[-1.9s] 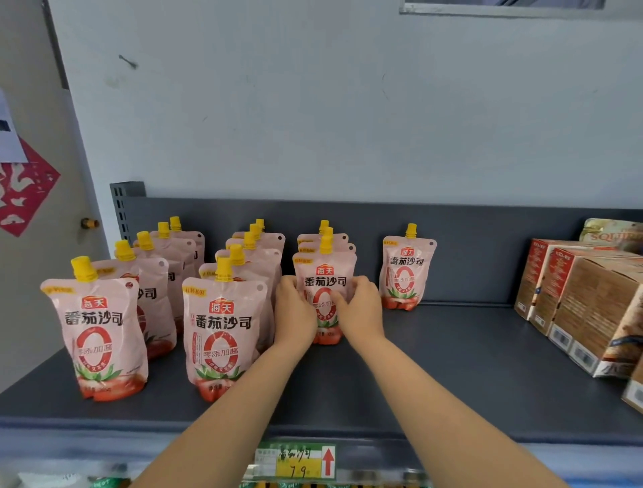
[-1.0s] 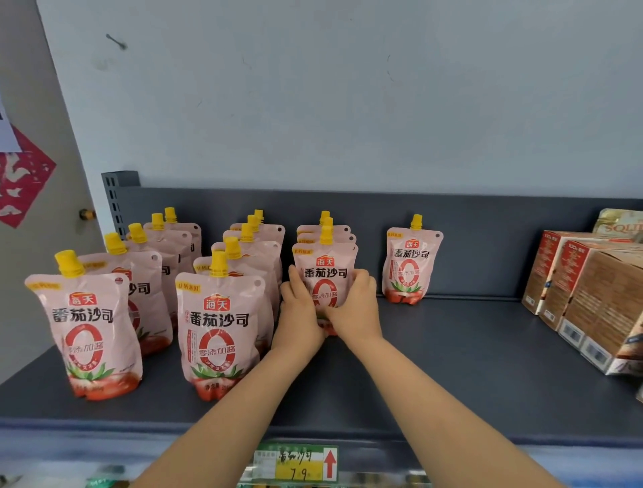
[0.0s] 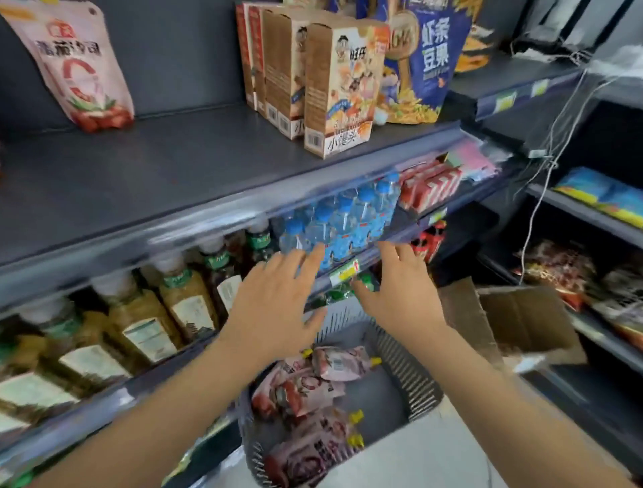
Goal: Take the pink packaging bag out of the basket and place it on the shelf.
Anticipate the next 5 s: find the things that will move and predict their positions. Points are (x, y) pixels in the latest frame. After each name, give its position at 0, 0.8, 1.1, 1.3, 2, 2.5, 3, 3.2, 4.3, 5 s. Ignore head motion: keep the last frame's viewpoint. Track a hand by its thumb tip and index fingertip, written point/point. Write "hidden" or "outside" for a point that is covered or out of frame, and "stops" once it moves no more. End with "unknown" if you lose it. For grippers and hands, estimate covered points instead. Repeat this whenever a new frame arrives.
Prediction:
pink ketchup pouch: (323, 425) (323, 425) (325, 420) (325, 415) (315, 366) (298, 370) (288, 382) (287, 392) (307, 391) (328, 389)
pink ketchup pouch: (309, 458) (309, 458) (309, 458) (309, 458) (311, 446) (307, 460) (315, 433) (335, 406) (351, 408) (372, 379)
left hand: (324, 309)/(314, 250) (314, 393)/(311, 379) (323, 423)/(324, 410) (325, 412)/(324, 413) (315, 331)/(311, 342) (288, 337)/(293, 347) (274, 348)/(283, 358) (274, 354)/(280, 367) (287, 352)/(293, 368) (318, 350)/(324, 369)
right hand: (352, 278)/(378, 243) (350, 424)/(344, 420) (349, 412)/(337, 411) (334, 398)/(332, 398) (334, 420)/(348, 409) (295, 423)/(304, 436) (302, 392)/(333, 435) (320, 378)/(358, 397) (344, 393)/(373, 384) (349, 384)/(397, 364)

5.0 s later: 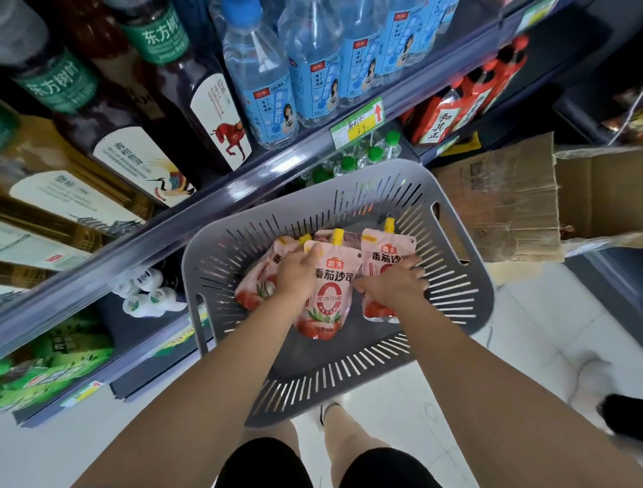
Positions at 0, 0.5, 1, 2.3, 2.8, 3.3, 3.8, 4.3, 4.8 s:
pink ketchup pouch: (328, 288) (358, 312) hidden (136, 338) hidden hidden hidden hidden hidden
pink ketchup pouch: (386, 274) (391, 277) (398, 269) (357, 283) hidden hidden hidden hidden hidden
left hand: (316, 240)/(322, 264) (347, 293)/(349, 278) (404, 324)/(374, 267) (241, 373)/(103, 235) unknown
right hand: (355, 282)/(422, 257) (360, 293)/(425, 267) (377, 289)/(432, 254) (308, 303)/(431, 215) unknown

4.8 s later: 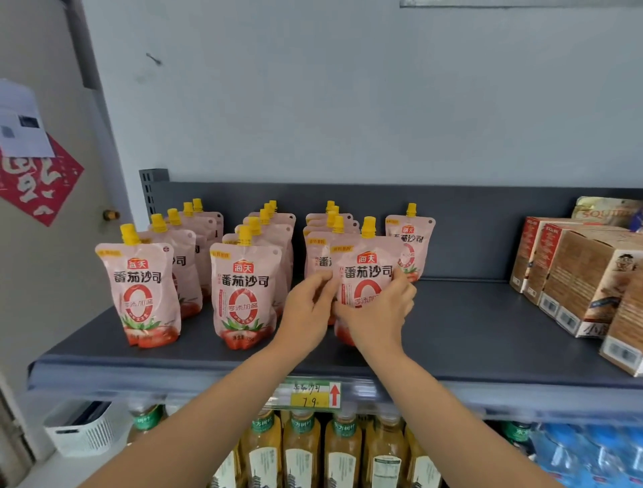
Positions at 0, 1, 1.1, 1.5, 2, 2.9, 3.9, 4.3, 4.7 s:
pink ketchup pouch: (366, 287) (338, 295) stops
left hand: (334, 279)/(346, 282) (309, 303)/(322, 284) (307, 302)/(320, 282) (416, 377)/(405, 329) outside outside outside outside outside
right hand: (332, 297)/(391, 265) (327, 324)/(350, 284) (330, 327)/(352, 282) (480, 375)/(500, 338) outside outside outside outside outside

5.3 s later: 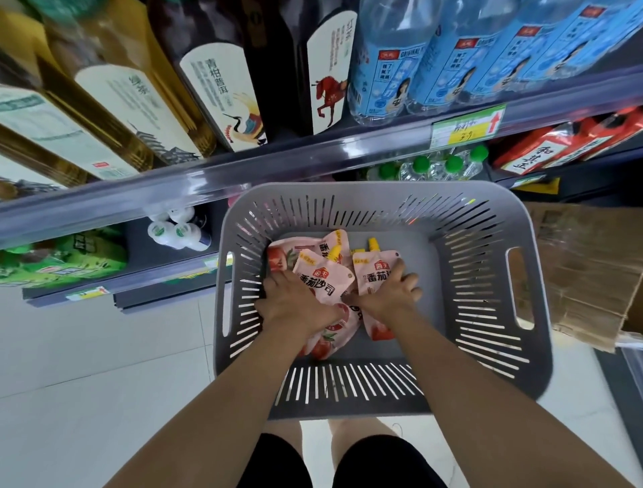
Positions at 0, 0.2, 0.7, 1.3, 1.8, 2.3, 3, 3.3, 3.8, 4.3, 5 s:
pink ketchup pouch: (316, 292) (323, 291) (326, 265) hidden hidden hidden hidden hidden hidden hidden hidden
pink ketchup pouch: (378, 292) (382, 293) (413, 276) (635, 79) hidden hidden hidden hidden hidden hidden hidden
left hand: (344, 313)/(284, 268) (351, 315)/(290, 270) (366, 288)/(309, 243) unknown
right hand: (345, 296)/(399, 260) (354, 293)/(410, 261) (379, 277)/(447, 251) (508, 105)/outside unknown

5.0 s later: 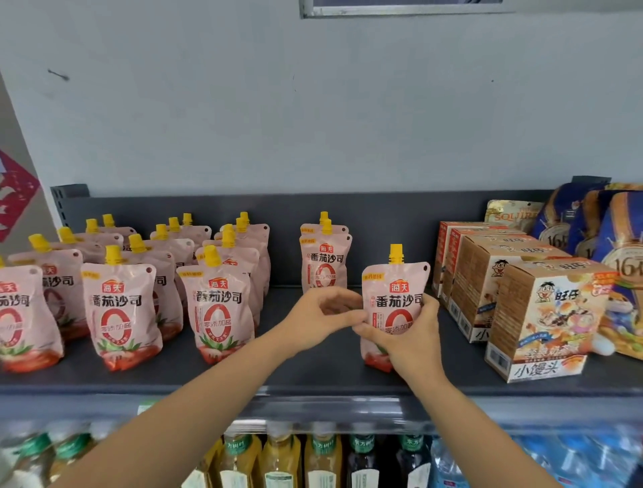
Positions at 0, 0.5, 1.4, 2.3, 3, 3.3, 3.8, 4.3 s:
pink ketchup pouch: (393, 314) (375, 313) (333, 279) (331, 276) (322, 271) stops
left hand: (363, 311)/(366, 300) (340, 306)/(350, 302) (321, 305)/(315, 268) (324, 307)/(309, 264) (369, 311)/(322, 261) (445, 470)/(380, 373) outside outside
right hand: (350, 326)/(404, 294) (364, 327)/(391, 303) (324, 283)/(345, 266) (318, 281)/(343, 265) (403, 329)/(430, 287) (482, 460)/(509, 403) outside outside

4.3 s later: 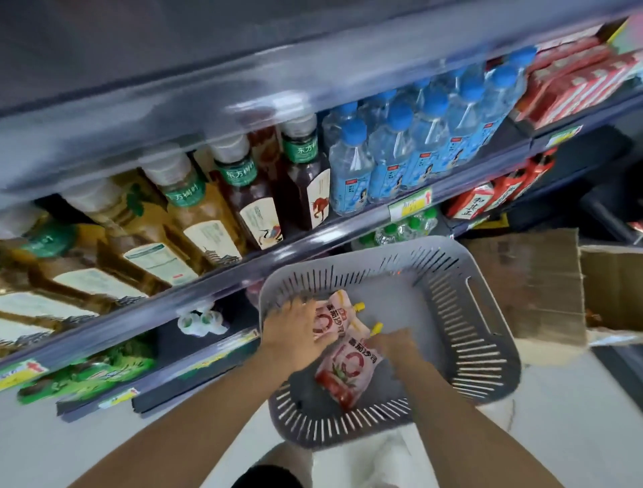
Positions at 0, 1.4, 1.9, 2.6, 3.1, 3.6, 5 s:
pink ketchup pouch: (323, 319) (326, 323) (324, 323) (362, 316) (296, 206) outside outside
pink ketchup pouch: (349, 367) (393, 340) (413, 336) (469, 335) (574, 277) hidden outside
left hand: (341, 329)/(315, 296) (328, 345)/(314, 294) (334, 346)/(325, 298) (395, 354)/(358, 313) (378, 266)/(279, 209) unknown
right hand: (363, 343)/(383, 342) (360, 340)/(396, 337) (396, 330)/(414, 323) (434, 335)/(460, 290) (451, 306)/(535, 142) unknown

